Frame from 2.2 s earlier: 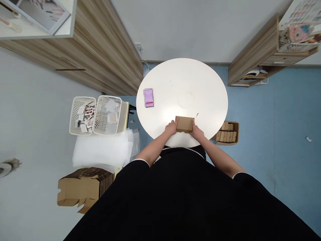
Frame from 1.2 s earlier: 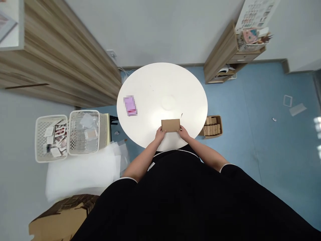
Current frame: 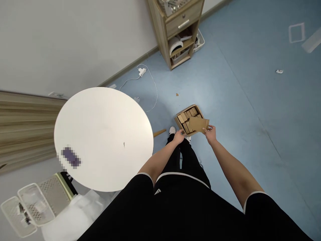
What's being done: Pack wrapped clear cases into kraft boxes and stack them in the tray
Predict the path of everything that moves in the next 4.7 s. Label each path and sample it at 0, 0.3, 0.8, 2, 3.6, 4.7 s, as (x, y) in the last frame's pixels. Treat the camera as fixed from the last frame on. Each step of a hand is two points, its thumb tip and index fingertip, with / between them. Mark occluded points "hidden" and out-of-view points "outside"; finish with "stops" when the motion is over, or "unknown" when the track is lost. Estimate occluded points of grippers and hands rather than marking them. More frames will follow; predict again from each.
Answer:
closed kraft box: (199, 125) (194, 115) (187, 121) hidden hidden hidden
clear plastic case: hidden hidden hidden hidden (44, 201) outside
left hand: (185, 134)/(183, 130) (184, 128)/(183, 123) (187, 125)/(187, 119) (115, 203)/(111, 196) (53, 207)/(51, 201) outside
right hand: (202, 128)/(208, 125) (194, 118)/(198, 115) (187, 119)/(189, 115) (107, 199)/(108, 191) (45, 209)/(53, 196) outside

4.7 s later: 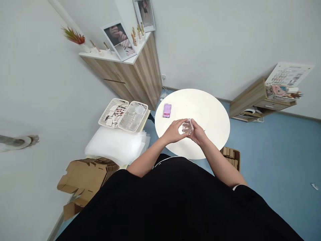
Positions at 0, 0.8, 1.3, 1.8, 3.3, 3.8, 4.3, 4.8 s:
clear plastic case: (187, 127) (203, 136) (207, 135) (203, 134) (184, 138) stops
left hand: (187, 134)/(189, 119) (201, 143)/(207, 126) (203, 145)/(201, 124) (208, 138)/(198, 119) (184, 131)/(186, 130) (151, 128)/(153, 124) (120, 115)/(119, 112) (116, 114)/(116, 113)
right hand: (191, 118)/(185, 122) (207, 127)/(201, 128) (207, 148)/(204, 125) (206, 136)/(200, 120) unknown

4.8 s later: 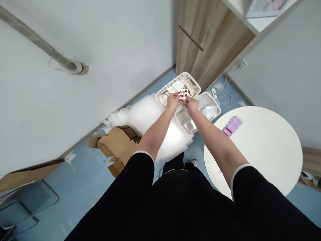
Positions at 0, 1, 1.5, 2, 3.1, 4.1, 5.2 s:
card of red press-on nails: (183, 96) (227, 171) stops
white foam wrap sheet: hidden hidden hidden hidden hidden (170, 140) (211, 151)
left hand: (180, 95)/(178, 93) (220, 167)/(219, 165) (221, 164)/(219, 159) (229, 157)/(227, 152) (203, 164)/(204, 160) (175, 158)/(178, 159) (211, 166)/(212, 156)
right hand: (185, 95)/(186, 96) (226, 174)/(225, 173) (227, 174)/(224, 167) unknown

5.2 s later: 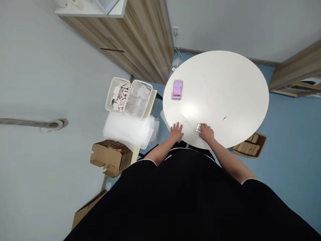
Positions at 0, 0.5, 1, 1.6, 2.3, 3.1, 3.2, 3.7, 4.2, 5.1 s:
clear plastic case: (199, 128) (201, 137) (193, 125) (191, 124) (191, 124) (189, 124) hidden hidden hidden hidden
card of red press-on nails: (199, 128) (201, 137) (193, 125) (191, 124) (191, 124) (189, 124) hidden hidden hidden hidden
white foam wrap sheet: (177, 122) (197, 114) (196, 110) (196, 111) (195, 110) stops
left hand: (183, 133)/(181, 125) (191, 132)/(200, 124) (187, 127)/(191, 120) (187, 128)/(191, 119) (188, 129)/(191, 120) (186, 122)/(186, 122) (188, 123)/(188, 123) (191, 124)/(192, 124) (188, 124)/(191, 121) (190, 124)/(193, 124)
right hand: (201, 133)/(200, 124) (202, 141)/(203, 132) (194, 130)/(194, 121) (204, 128)/(207, 124) (195, 125)/(195, 126) (192, 130)/(188, 125) (192, 130)/(189, 125) (194, 130)/(191, 125) (193, 131)/(189, 125) (192, 131)/(188, 126)

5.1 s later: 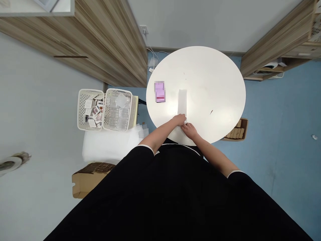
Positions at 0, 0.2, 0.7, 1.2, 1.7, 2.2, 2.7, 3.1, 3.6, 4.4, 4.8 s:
white foam wrap sheet: (183, 107) (182, 107) (182, 104) (182, 104) (182, 104) (182, 105) (181, 101) (182, 106) (184, 118) (185, 113) (182, 116)
left hand: (181, 125)/(184, 124) (184, 124)/(186, 123) (181, 114)/(186, 110) (182, 115)/(184, 109) (180, 116)/(183, 115) (180, 115)/(182, 111) (178, 104)/(178, 100) (180, 113)/(182, 106) (183, 122)/(183, 120) (184, 118)/(186, 117) (172, 133)/(171, 128)
right hand: (185, 131)/(180, 127) (186, 129)/(181, 127) (186, 121)/(181, 119) (185, 111)/(183, 111) (186, 121)/(181, 115) (185, 115)/(182, 110) (184, 104)/(186, 100) (186, 114)/(183, 104) (185, 121)/(185, 117) (188, 116)/(186, 114) (184, 122)/(183, 118)

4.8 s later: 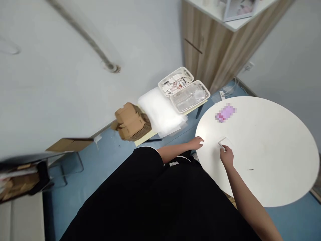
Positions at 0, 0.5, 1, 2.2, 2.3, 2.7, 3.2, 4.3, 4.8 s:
unfolded kraft box blank: (129, 120) (129, 120) (130, 124) (204, 150) (220, 160) (250, 171) (238, 162) (243, 165) (248, 169)
left hand: (202, 146)/(204, 143) (137, 140)/(137, 137) (123, 138)/(123, 138) (189, 142)/(191, 131) (204, 149)/(209, 138) (228, 159)/(231, 150) (219, 154)/(222, 145) (217, 160)/(224, 157) (218, 167)/(227, 155)
right hand: (221, 150)/(221, 146) (161, 141)/(160, 140) (145, 122)/(147, 121) (220, 163)/(224, 155) (233, 174)/(237, 164) (252, 187)/(256, 180) (246, 174)/(247, 171) (249, 171)/(250, 170) (254, 174)/(254, 172)

